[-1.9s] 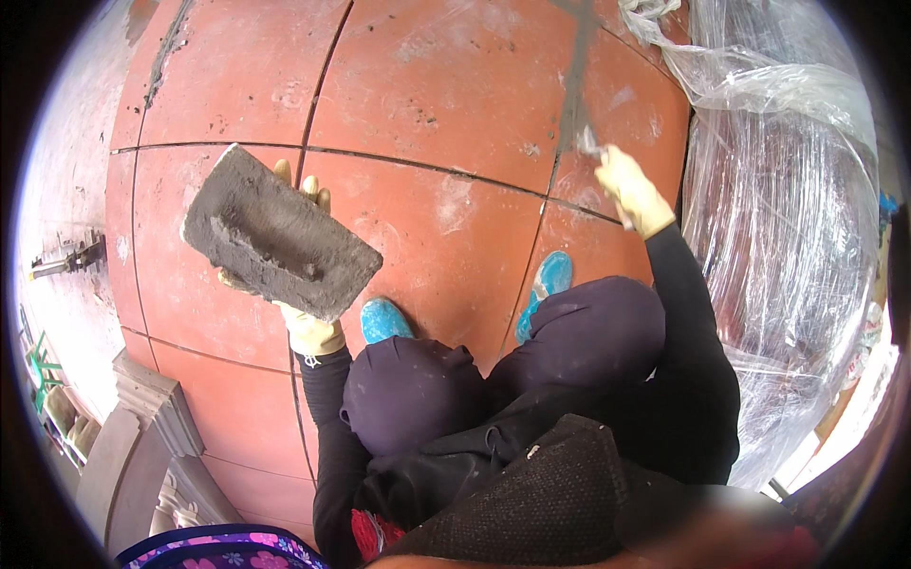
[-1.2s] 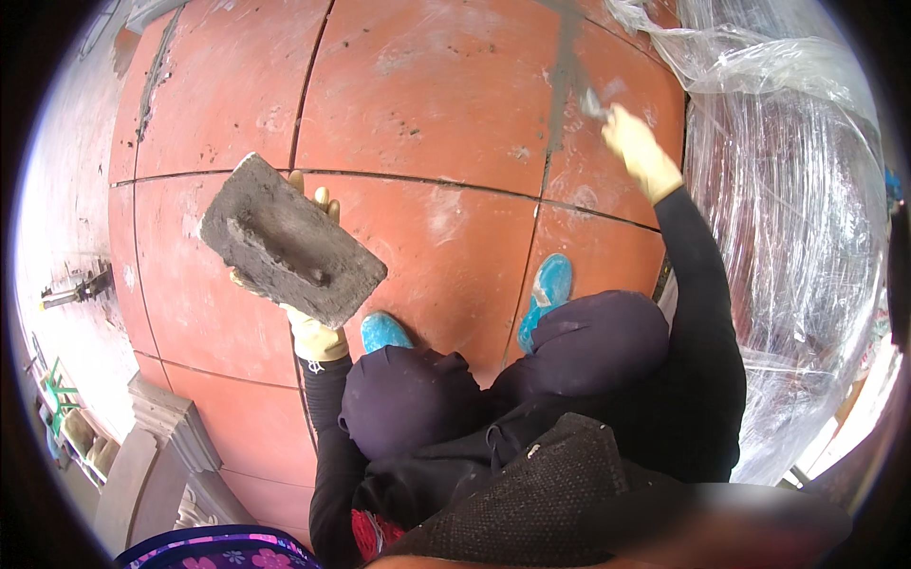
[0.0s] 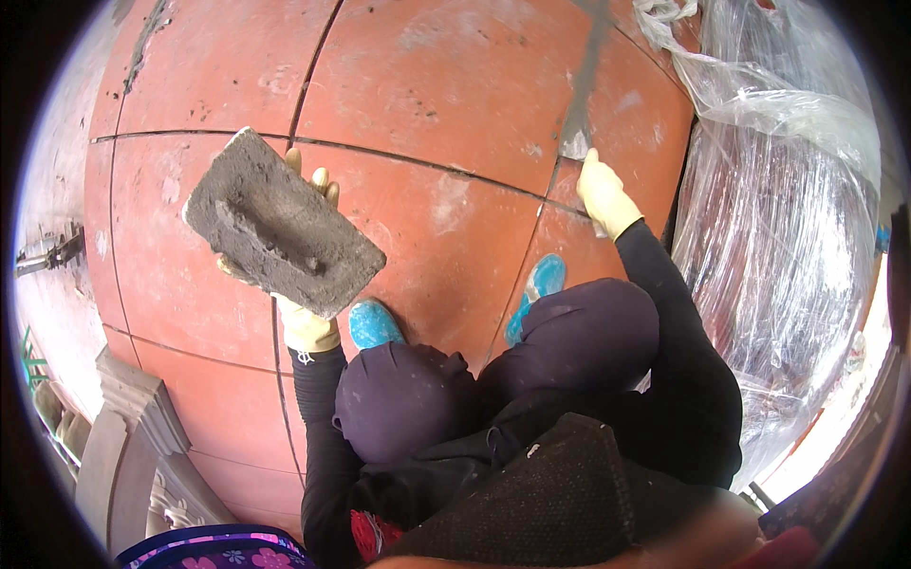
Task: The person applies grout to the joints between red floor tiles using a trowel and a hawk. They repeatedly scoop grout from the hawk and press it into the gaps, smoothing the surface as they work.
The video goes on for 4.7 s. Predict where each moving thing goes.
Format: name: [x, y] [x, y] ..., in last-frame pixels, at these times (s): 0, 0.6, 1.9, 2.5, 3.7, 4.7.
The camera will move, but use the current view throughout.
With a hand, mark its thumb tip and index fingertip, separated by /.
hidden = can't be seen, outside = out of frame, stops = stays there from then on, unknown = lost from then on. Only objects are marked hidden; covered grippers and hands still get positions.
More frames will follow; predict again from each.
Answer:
rectangular grout hawk: [283, 223] [274, 236] [243, 231] [524, 126] [489, 230] [413, 246]
pointed trowel with wooden handle: [576, 139] [573, 199] [494, 117] [553, 210] [479, 243] [454, 261]
left hand: [214, 270]/[253, 168] [207, 290]/[239, 175] [182, 265]/[228, 156] [499, 75]/[568, 105] [503, 207]/[500, 188] [392, 233]/[425, 202]
right hand: [591, 170]/[597, 152] [586, 232]/[594, 206] [521, 163]/[516, 140] [561, 265]/[558, 233] [477, 269]/[459, 281] [456, 294]/[427, 299]

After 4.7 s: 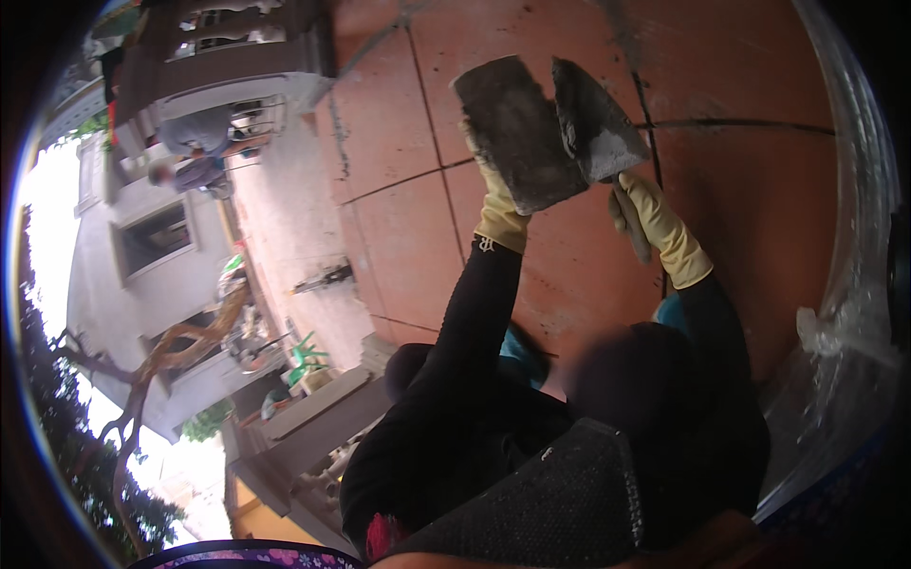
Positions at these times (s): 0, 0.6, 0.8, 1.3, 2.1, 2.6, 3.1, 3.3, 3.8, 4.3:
rectangular grout hawk: [518, 134] [464, 182] [455, 189] [458, 184] hidden hidden [444, 201] [439, 198] [418, 192] [425, 189]
pointed trowel with wooden handle: [605, 138] [679, 106] [678, 107] [668, 130] [672, 140] [676, 160] [669, 103] [672, 126] [665, 74] [682, 80]
left hand: [464, 128]/[511, 95] [410, 203]/[434, 140] [400, 211]/[429, 146] [403, 207]/[425, 140] unknown
right hand: [625, 173]/[606, 193] [700, 136]/[706, 140] [697, 134]/[709, 133] [689, 157]/[703, 151] [693, 168]/[708, 155] [695, 194]/[703, 186] [681, 128]/[697, 110] [687, 146]/[708, 161] [694, 108]/[710, 121] [709, 123]/[718, 119]

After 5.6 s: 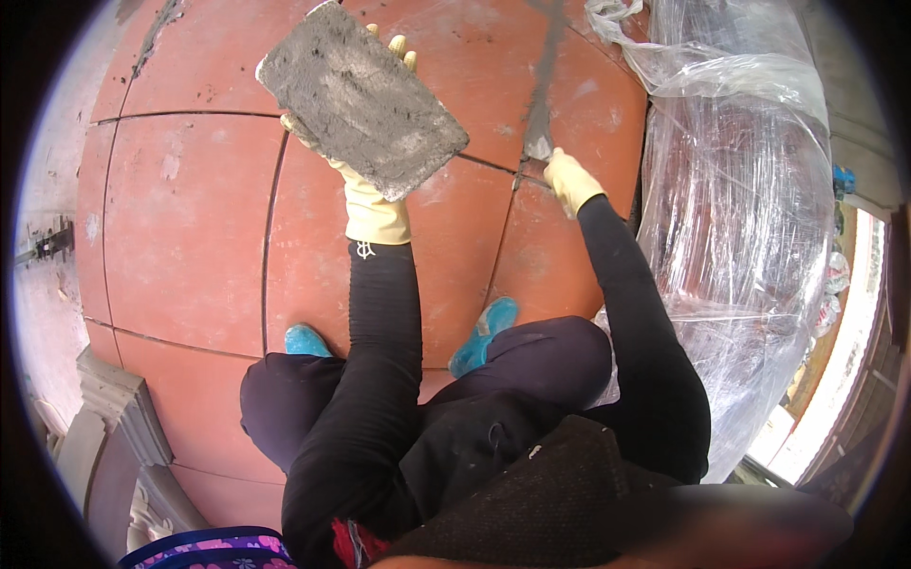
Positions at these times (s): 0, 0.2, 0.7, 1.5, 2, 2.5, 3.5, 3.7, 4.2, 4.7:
pointed trowel with wooden handle: [538, 141] [533, 165] [553, 115] [538, 115] [533, 163] [568, 107] [536, 135] [537, 144] [532, 177] [518, 212]
right hand: [558, 155]/[561, 161] [549, 189]/[549, 192] [559, 135]/[565, 129] [552, 141]/[556, 137] [545, 194]/[550, 184] [577, 131]/[578, 126] [553, 160]/[553, 147] [553, 177]/[551, 167] [547, 224]/[549, 194] [520, 255]/[531, 231]

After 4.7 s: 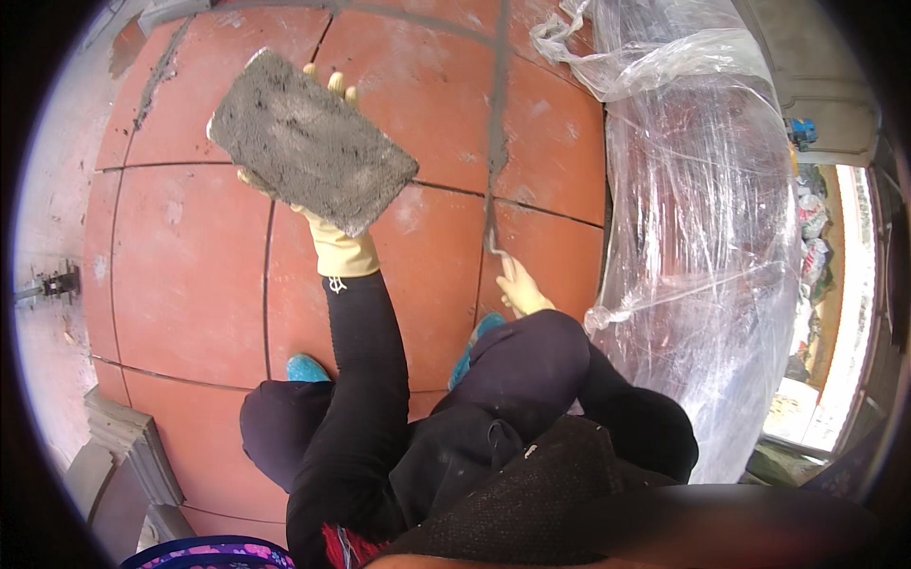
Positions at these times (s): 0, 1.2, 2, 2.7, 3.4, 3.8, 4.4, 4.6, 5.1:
rectangular grout hawk: [312, 142] [307, 184] [317, 177] [331, 149] [321, 148] stops
pointed trowel with wooden handle: [492, 236] [496, 62] [498, 115] [501, 180] [505, 185] [499, 177] stops
left hand: [230, 185]/[277, 79] [249, 176]/[291, 141] [250, 173]/[312, 125] [259, 153]/[314, 92] [236, 176]/[304, 82] stops
right hand: [500, 277]/[508, 253] [528, 65]/[520, 72] [539, 125]/[536, 122] [524, 217]/[525, 194] [494, 230]/[506, 209] [480, 227]/[501, 203] [491, 221]/[508, 196] [494, 225]/[510, 198] [492, 215]/[509, 197]

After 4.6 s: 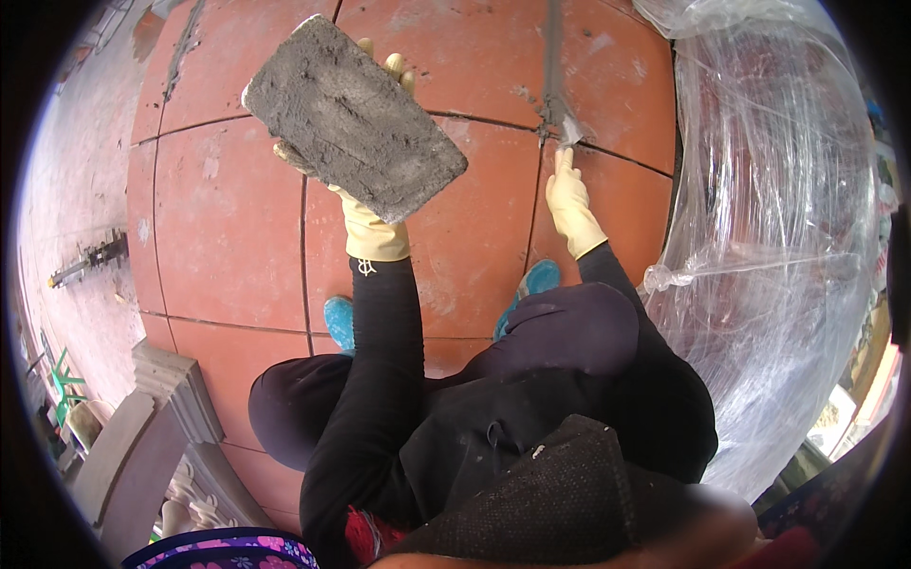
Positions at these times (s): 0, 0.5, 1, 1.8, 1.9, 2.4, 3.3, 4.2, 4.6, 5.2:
rectangular grout hawk: [354, 118] [357, 118] [359, 118] [357, 118] [358, 117] [359, 136] [369, 125] [356, 127] stops
pointed trowel with wooden handle: [568, 124] [567, 128] [569, 122] [579, 98] [573, 91] outside [556, 31] [566, 11] [566, 24] [560, 35]
right hand: [554, 178]/[572, 150] [552, 168]/[571, 150] [554, 168]/[574, 149] [571, 141]/[578, 131] [579, 119]/[584, 118] [568, 4]/[567, 12] [569, 45]/[572, 46] [580, 22]/[579, 28] [579, 33]/[581, 40] [577, 48]/[577, 53]

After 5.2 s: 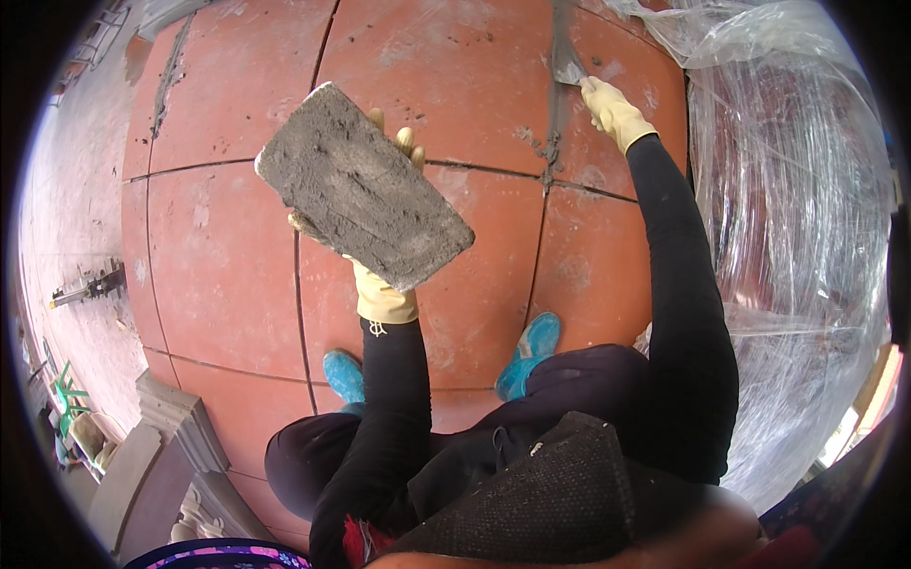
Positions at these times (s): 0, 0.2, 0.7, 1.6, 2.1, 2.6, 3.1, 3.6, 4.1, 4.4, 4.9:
pointed trowel with wooden handle: [568, 67] [568, 73] [567, 84] [564, 104] [564, 117] [564, 132] [563, 145] [561, 153] [560, 166] [559, 175] [560, 188]
left hand: [281, 224]/[330, 124] [278, 230]/[328, 123] [273, 240]/[330, 118] [268, 240]/[332, 106] [262, 242]/[325, 105] [260, 244]/[321, 106] [256, 241]/[319, 101] unknown
right hand: [585, 82]/[585, 85] [584, 86]/[583, 93] [583, 98]/[582, 103] [580, 124]/[581, 125] [580, 137]/[580, 137] [579, 157]/[586, 149] [579, 170]/[585, 161] [577, 184]/[585, 171] [576, 197]/[582, 186] [574, 207]/[581, 195] [575, 219]/[569, 226]

